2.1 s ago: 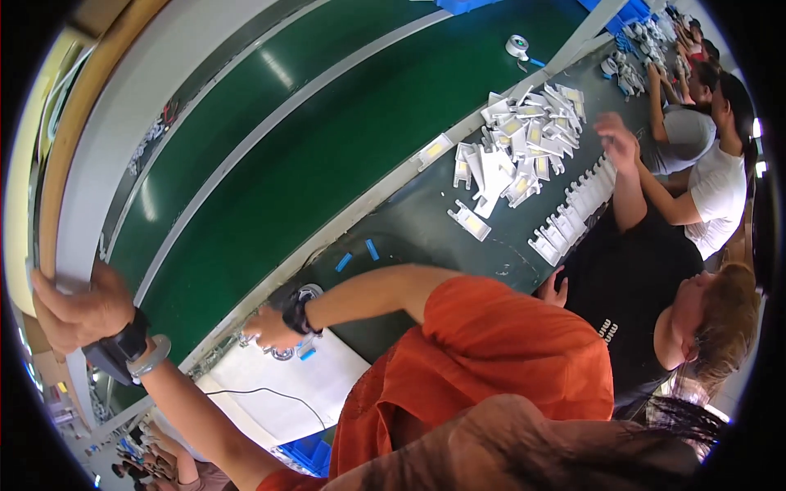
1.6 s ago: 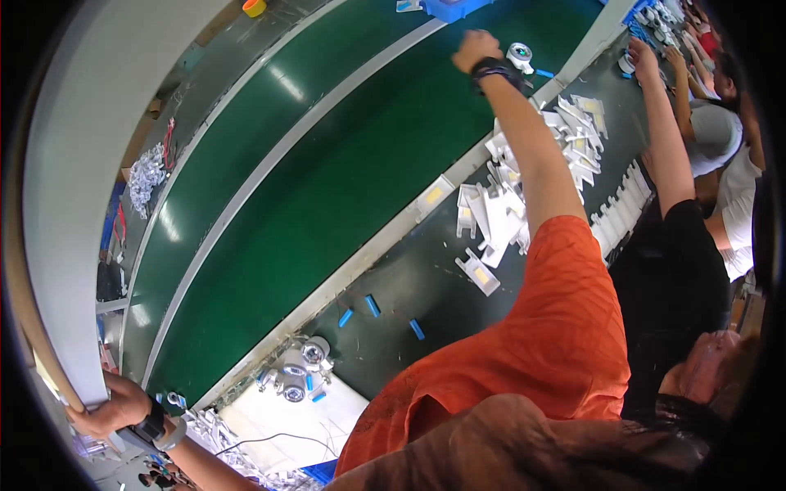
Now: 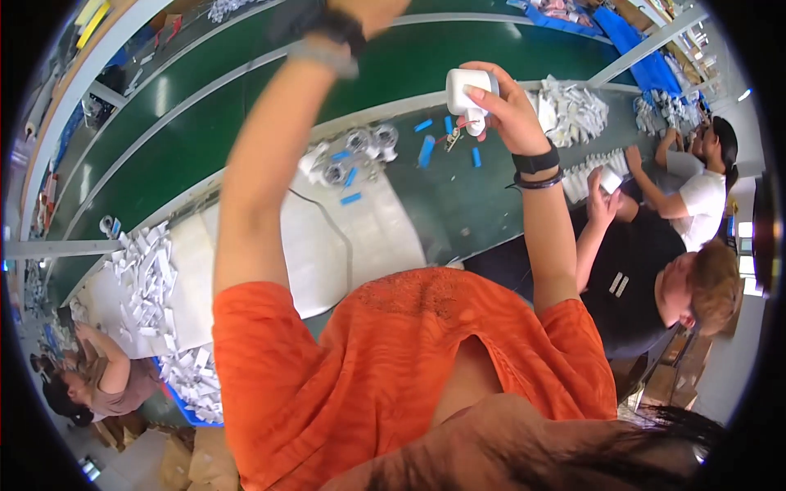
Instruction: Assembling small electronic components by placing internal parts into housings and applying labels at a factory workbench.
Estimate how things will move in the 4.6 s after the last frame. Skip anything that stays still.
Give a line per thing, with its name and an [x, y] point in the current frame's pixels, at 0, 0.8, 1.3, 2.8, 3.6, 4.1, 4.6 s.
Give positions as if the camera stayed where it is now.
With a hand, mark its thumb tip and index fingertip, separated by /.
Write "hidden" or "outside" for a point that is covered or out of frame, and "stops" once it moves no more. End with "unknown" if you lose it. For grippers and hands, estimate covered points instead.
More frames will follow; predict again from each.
white motor head with wired blue battery: [470, 93] [360, 230] [399, 197] [406, 193] stops
white plastic handle housing: hidden hidden hidden [434, 223] [421, 225] [406, 242] [376, 239]
left hand: outside [334, 265]/[346, 266] [370, 227]/[376, 230] [391, 261]/[399, 251] [405, 251]/[408, 236] [394, 224]/[416, 227] [370, 235]/[387, 236]
right hand: [472, 92]/[461, 75] [348, 235]/[364, 215] [414, 187]/[429, 169] [438, 240]/[437, 226] [432, 241]/[442, 223] [414, 257]/[414, 251] [385, 271]/[379, 266]

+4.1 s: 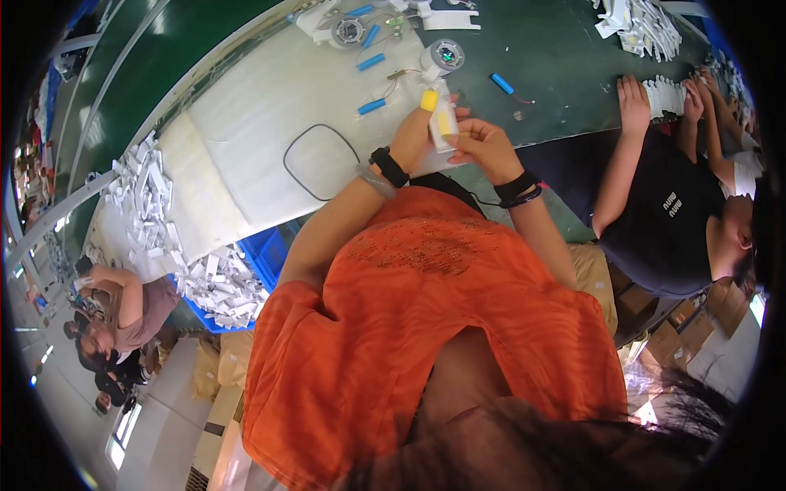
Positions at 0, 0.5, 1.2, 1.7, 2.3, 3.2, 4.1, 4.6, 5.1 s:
white motor head with wired blue battery: [443, 56] [443, 56] [443, 56] [443, 56] [437, 59] [418, 78] [420, 84] stops
white plastic handle housing: [443, 118] [403, 112] [397, 137] [355, 150] [340, 137] [378, 147] [364, 124] [365, 129] [364, 136]
left hand: [428, 94]/[456, 100] [395, 106]/[418, 109] [390, 125]/[409, 134] [359, 129]/[379, 135] [329, 118]/[352, 117] [375, 117]/[391, 126] [374, 133]/[372, 119] [375, 138]/[374, 126] [377, 134]/[376, 129]
right hand: [453, 138]/[452, 130] [415, 154]/[407, 148] [395, 173]/[399, 172] [505, 193]/[514, 194] [379, 102]/[393, 112] [376, 138]/[388, 137] [404, 136]/[397, 125] [401, 138]/[402, 133] [403, 129]/[405, 133]

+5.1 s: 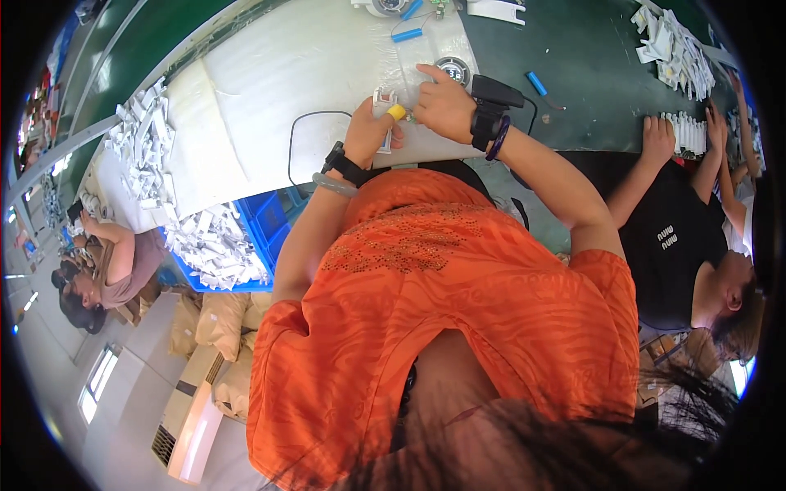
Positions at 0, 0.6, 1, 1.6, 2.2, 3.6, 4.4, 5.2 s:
white motor head with wired blue battery: [451, 71] [451, 72] [452, 71] [453, 71] [422, 96] [290, 157] [297, 179] [162, 153]
white plastic handle housing: [384, 110] [382, 110] [382, 109] [381, 109] [383, 100] [304, 110] [317, 122] [129, 196]
left hand: [398, 111]/[398, 106] [398, 111]/[397, 108] [396, 109]/[396, 108] [395, 109]/[395, 106] [398, 108]/[395, 95] [323, 132]/[332, 83] [338, 137]/[345, 102] [120, 163]/[141, 142]
right hand: [426, 110]/[428, 115] [423, 112]/[425, 115] [423, 111]/[424, 113] [424, 110]/[426, 115] [432, 96]/[428, 90] [349, 117]/[333, 114] [363, 124]/[346, 120] [352, 132]/[343, 120]

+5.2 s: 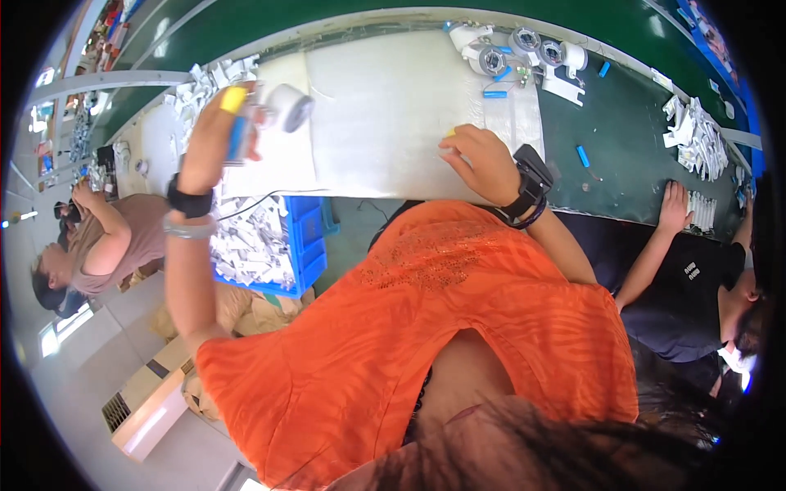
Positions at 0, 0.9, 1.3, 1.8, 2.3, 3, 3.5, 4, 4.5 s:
white motor head with wired blue battery: [286, 108] outside outside outside outside outside outside hidden hidden
white motor head with wired blue battery: [467, 39] [467, 39] [468, 42] [430, 71] [424, 70] [448, 66] stops
white plastic handle housing: [241, 129] [274, 10] [274, 10] [274, 10] [274, 10] [274, 10] [274, 10] [274, 10] hidden
white plastic handle housing: hidden hidden hidden hidden hidden [485, 138] [455, 141] [455, 147] [453, 133]
white plastic handle housing: hidden hidden hidden hidden hidden [491, 150] [490, 133] stops
left hand: [235, 98]/[257, 91] [381, 27]/[388, 14] [438, 56]/[439, 46] [403, 123]/[406, 119] [400, 117]/[402, 109] [485, 136]/[485, 129] [446, 154]/[442, 121] [449, 176]/[455, 127] [456, 167]/[456, 125]
right hand: [449, 159]/[446, 147] [499, 46]/[502, 33] [518, 67]/[522, 47] [664, 129]/[683, 130] [678, 150]/[683, 149] [475, 164]/[474, 164] [503, 162]/[509, 156] [465, 168]/[462, 163] [462, 167]/[463, 164]

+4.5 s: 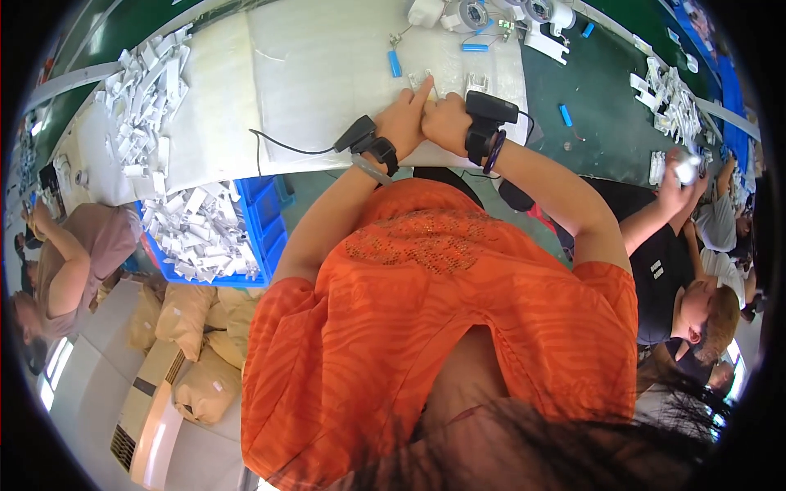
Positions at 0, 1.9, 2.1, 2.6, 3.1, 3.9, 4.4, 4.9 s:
white motor head with wired blue battery: [425, 12] [425, 12] [425, 12] [421, 18] [417, 22] [421, 27] [419, 22] [427, 60]
white plastic handle housing: [424, 88] [414, 83] [411, 82] [427, 99] [412, 108] [409, 97] [416, 87] [377, 75]
white plastic handle housing: [476, 85] [484, 89] [478, 103] [461, 104] stops
left hand: [430, 126]/[429, 80] [461, 127]/[479, 86] [459, 128]/[475, 85] [399, 63]/[381, 57] [409, 91]/[404, 84] [410, 122]/[398, 93] [429, 105]/[402, 89] [394, 96]/[384, 84]
right hand: [435, 125]/[436, 123] [477, 117]/[478, 113] [521, 125]/[529, 125] [467, 110]/[469, 110] [421, 84]/[426, 87] [409, 99]/[421, 102] [434, 62]/[422, 49] [403, 70]/[403, 60]

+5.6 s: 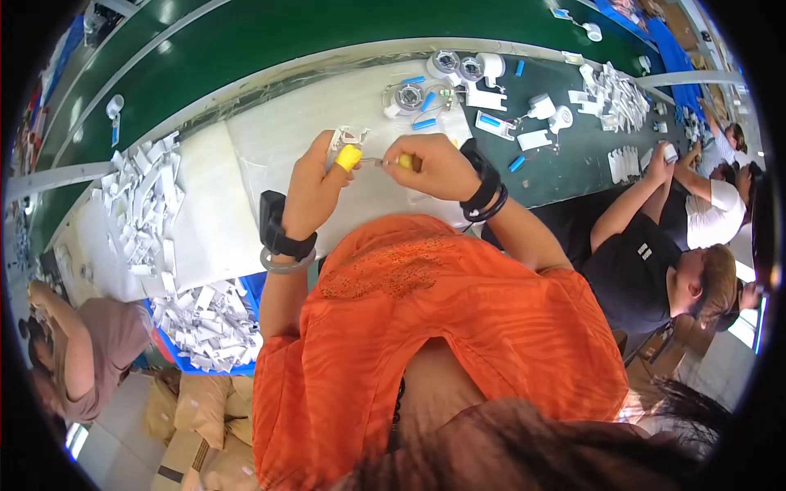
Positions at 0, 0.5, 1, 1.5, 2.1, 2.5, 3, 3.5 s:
white motor head with wired blue battery: [403, 166] [406, 189] [412, 199] [412, 197] [413, 194] [407, 192] hidden hidden
white plastic handle housing: [345, 145] [376, 151] [392, 163] [395, 164] [396, 164] [392, 162] stops
left hand: [354, 160]/[355, 144] [382, 173]/[388, 148] [388, 194]/[399, 163] [393, 192]/[402, 167] [402, 184]/[403, 159] [396, 174]/[402, 151] stops
right hand: [391, 175]/[392, 168] [411, 174]/[409, 161] [413, 184]/[410, 176] [411, 183]/[409, 174] [413, 179]/[411, 171] [410, 175]/[407, 167] [404, 176]/[399, 165] [407, 177]/[401, 166]

